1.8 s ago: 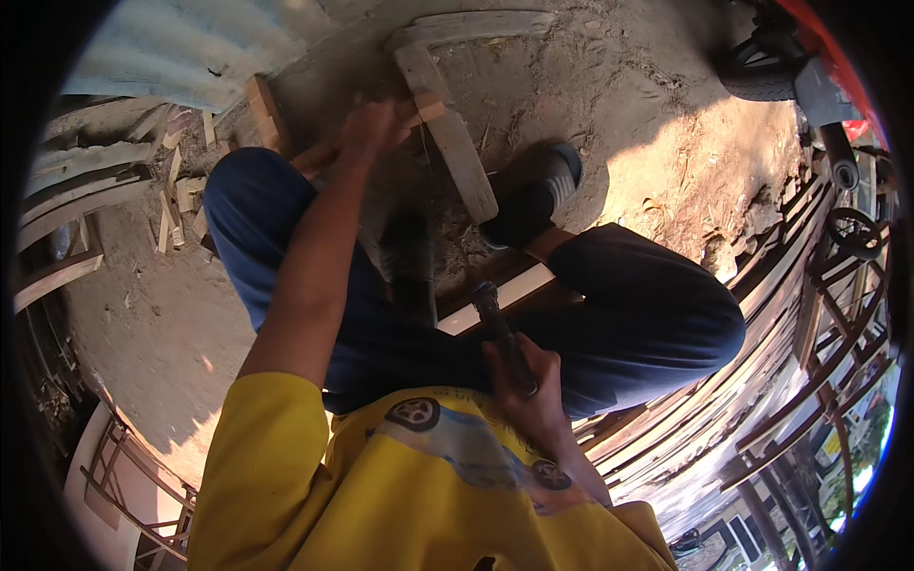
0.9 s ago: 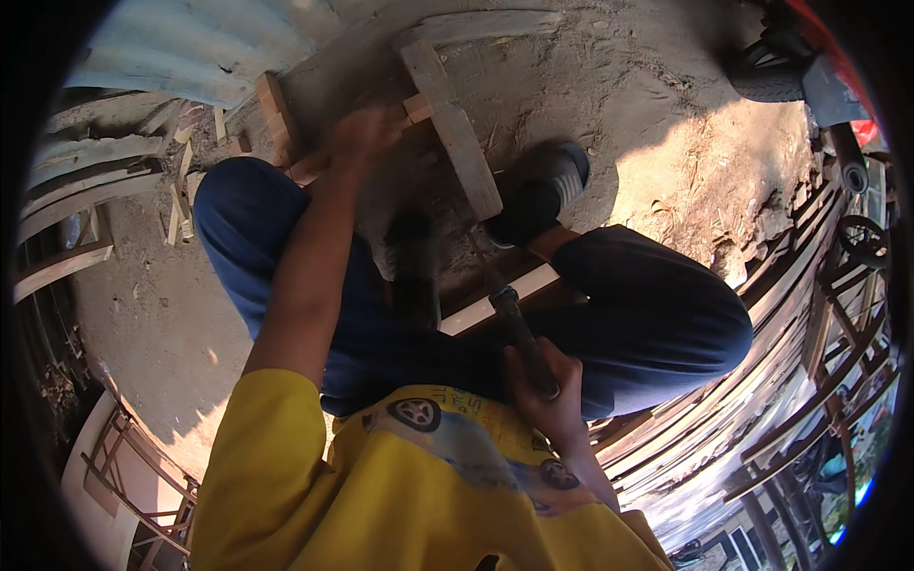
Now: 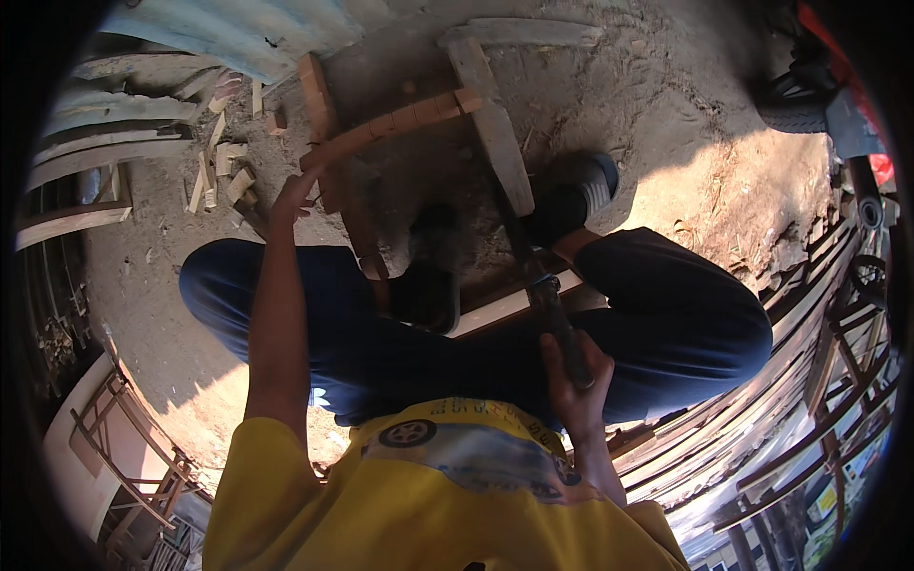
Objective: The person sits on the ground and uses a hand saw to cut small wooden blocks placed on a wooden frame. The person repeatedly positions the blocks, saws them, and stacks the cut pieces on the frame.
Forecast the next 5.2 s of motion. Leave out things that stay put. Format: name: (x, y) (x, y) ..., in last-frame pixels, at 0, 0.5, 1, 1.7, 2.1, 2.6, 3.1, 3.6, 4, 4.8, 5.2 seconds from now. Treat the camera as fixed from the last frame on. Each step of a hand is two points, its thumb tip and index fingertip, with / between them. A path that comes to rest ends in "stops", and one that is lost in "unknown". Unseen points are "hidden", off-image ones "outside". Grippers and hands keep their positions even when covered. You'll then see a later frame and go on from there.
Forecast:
hand saw: (528, 260) (529, 250) (525, 253) (525, 254) (527, 276) (530, 252) (529, 251) (532, 271) (523, 261) (552, 285) (585, 252)
long reddish wooden strip with cut marks: (388, 123) (388, 123) (388, 123) (388, 123) (441, 102) (439, 96) (426, 107) stops
left hand: (323, 169)/(307, 180) (342, 163)/(332, 183) (339, 166)/(326, 163) (412, 64)/(405, 44) (431, 125)/(427, 87) (458, 109)/(440, 95) (447, 121)/(431, 107) (445, 120)/(430, 108) (449, 120)/(432, 103) stops
right hand: (548, 339)/(554, 352) (552, 335)/(556, 341) (546, 334)/(552, 337) (544, 331)/(547, 334) (527, 341)/(533, 338) (539, 340)/(551, 355) (543, 340)/(553, 349) (547, 365)/(556, 368) (533, 351)/(542, 359) (552, 373)/(557, 375) (596, 348)/(594, 342)

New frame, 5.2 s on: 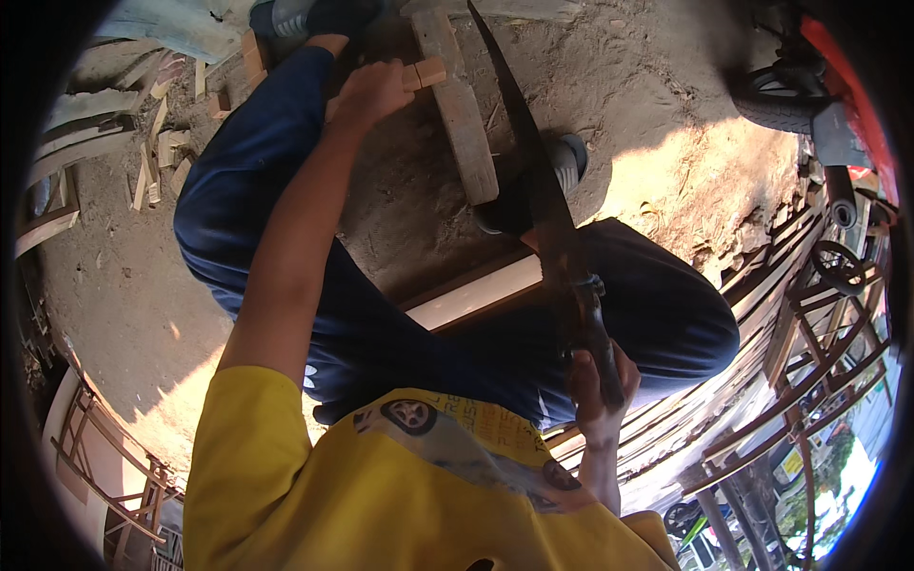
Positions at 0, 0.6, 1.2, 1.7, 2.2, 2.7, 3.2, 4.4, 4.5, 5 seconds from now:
hand saw: (563, 250) (446, 118) (472, 180) (464, 182) (491, 249) (501, 264) (488, 247) (482, 251) (485, 257) (504, 299)
long reddish wooden strip with cut marks: (388, 84) (378, 93) (386, 88) (382, 96) (381, 88) (380, 86) (381, 98) stops
left hand: (410, 94)/(397, 73) (410, 97)/(399, 79) (415, 99)/(396, 88) (413, 102)/(397, 94) (410, 95)/(393, 82) (405, 99)/(392, 79) (410, 106)/(393, 89) (414, 109)/(404, 88) (412, 104)/(396, 92) (412, 110)/(389, 107)
right hand: (575, 351)/(571, 343) (458, 187)/(462, 193) (487, 267)/(494, 272) (474, 263)/(481, 275) (502, 342)/(510, 349) (511, 362)/(520, 374) (499, 332)/(506, 339) (498, 349)/(509, 363) (498, 350)/(508, 362) (513, 384)/(519, 388)

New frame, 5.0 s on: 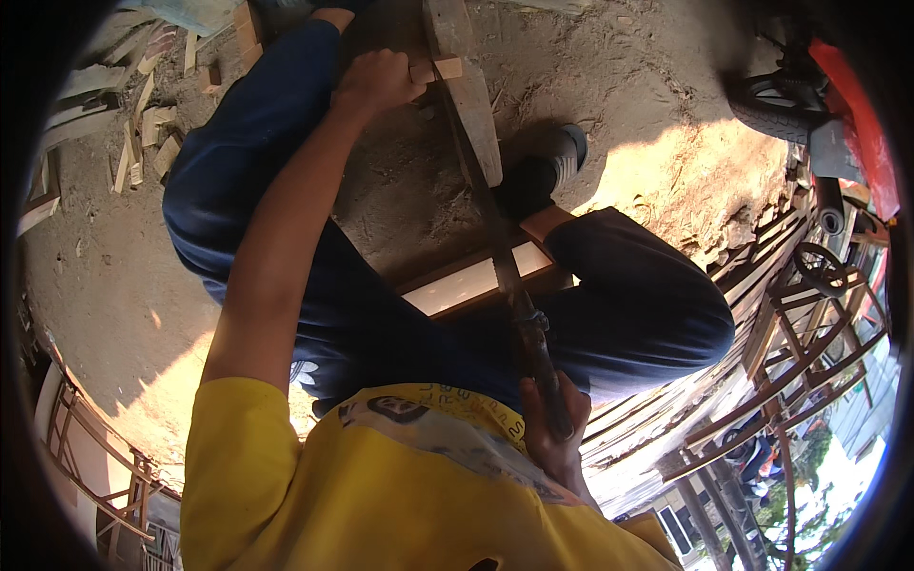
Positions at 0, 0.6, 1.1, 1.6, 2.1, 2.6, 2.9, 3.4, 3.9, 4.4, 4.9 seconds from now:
hand saw: (514, 288) (508, 279) (496, 229) (515, 275) (508, 260) (494, 204) (494, 207) (517, 271) (510, 249) (508, 238) (506, 213)
long reddish wooden strip with cut marks: (391, 79) (396, 85) (388, 72) (390, 72) (388, 69) (382, 66) (383, 68) (386, 69) (379, 64) (355, 81) (355, 81)
left hand: (420, 90)/(396, 85) (423, 83)/(397, 79) (421, 87)/(396, 81) (422, 84)/(397, 77) (420, 82)/(395, 71) (421, 83)/(395, 75) (422, 79)/(394, 68) (422, 82)/(394, 69) (421, 79)/(392, 68) (143, 62)/(156, 54) (307, 132)/(278, 143)
right hand: (522, 374)/(526, 377) (512, 335)/(517, 346) (511, 328)/(513, 335) (511, 340)/(519, 350) (514, 330)/(512, 332) (511, 313)/(509, 314) (509, 315)/(508, 315) (524, 342)/(522, 340) (522, 339)/(525, 345) (525, 329)/(527, 333) (545, 315)/(547, 323)

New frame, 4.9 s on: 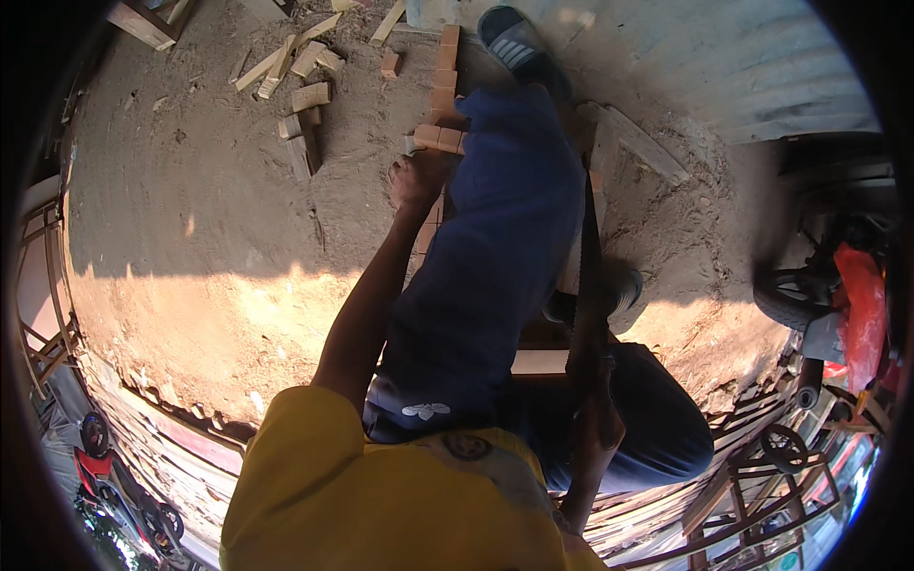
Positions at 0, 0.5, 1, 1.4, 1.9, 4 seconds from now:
hand saw: (590, 317) (589, 320) (571, 350) (551, 362) (528, 353) (556, 325)
left hand: (446, 169)/(411, 161) (453, 179)/(431, 176) (426, 179)/(410, 176) (395, 191)/(380, 191) (364, 210)/(352, 212) unknown
right hand: (590, 402)/(585, 410) (588, 398)/(583, 405) (556, 404)/(559, 401) (528, 406)/(535, 399) (501, 411)/(514, 401) (530, 396)/(541, 380)

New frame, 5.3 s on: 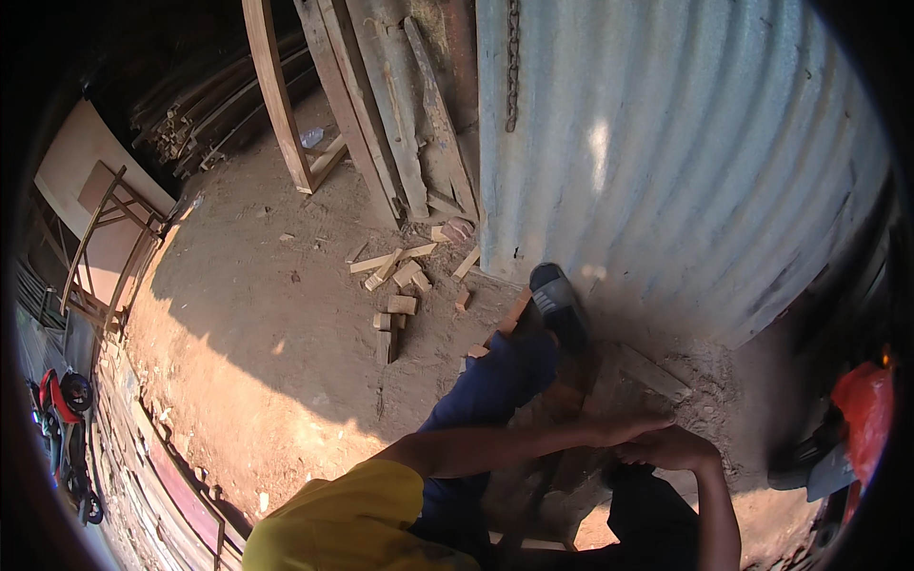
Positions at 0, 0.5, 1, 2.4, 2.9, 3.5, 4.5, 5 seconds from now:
hand saw: (531, 507) (531, 507) (531, 507) (531, 507) (531, 507) (531, 507) (527, 523) (574, 519)
long reddish wooden strip with cut marks: (565, 393) (565, 393) (565, 393) (565, 393) (565, 393) (565, 393) (558, 388) (559, 375)
left hand: (669, 417)/(669, 434) (650, 417)/(642, 436) (652, 414)/(643, 434) (649, 412)/(646, 428) (649, 412)/(640, 432) (648, 413)/(642, 431) (556, 414)/(571, 384) (545, 396)/(569, 371)
right hand: (622, 454)/(620, 452) (605, 456)/(606, 443) (610, 452)/(607, 439) (602, 452)/(600, 438) (603, 452)/(600, 435) (603, 452)/(601, 438) (494, 553)/(526, 546) (561, 524)/(572, 518)

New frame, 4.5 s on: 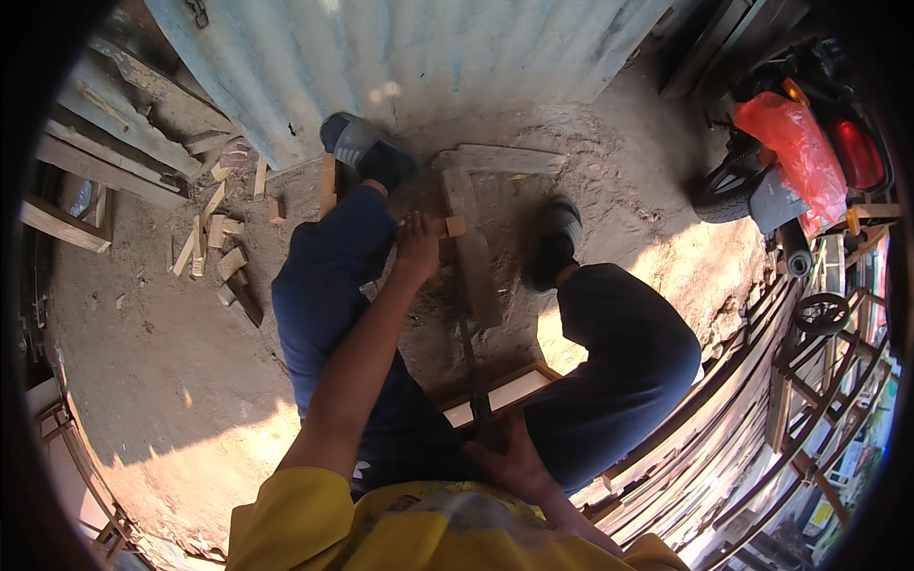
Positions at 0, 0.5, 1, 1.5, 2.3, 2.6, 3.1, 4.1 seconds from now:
hand saw: (478, 393) (523, 385) (533, 372) (550, 450) (637, 329) (617, 211) (625, 220) (599, 261)
long reddish wooden strip with cut marks: (411, 231) (403, 214) (393, 262) (385, 297) (342, 167) (420, 168) (435, 151) (387, 240)
left hand: (429, 256)/(423, 217) (407, 245)/(414, 205) (398, 281)/(402, 255) (417, 293)/(410, 267) (419, 143)/(392, 118) (481, 156)/(459, 145) (496, 151)/(465, 140) (415, 243)/(398, 244)
right hand: (474, 446)/(497, 415) (506, 394)/(512, 378) (543, 343)/(546, 333) (632, 439)/(630, 398) (751, 394)/(759, 368) (726, 275)/(732, 271) (684, 287)/(693, 282) (576, 359)/(575, 354)

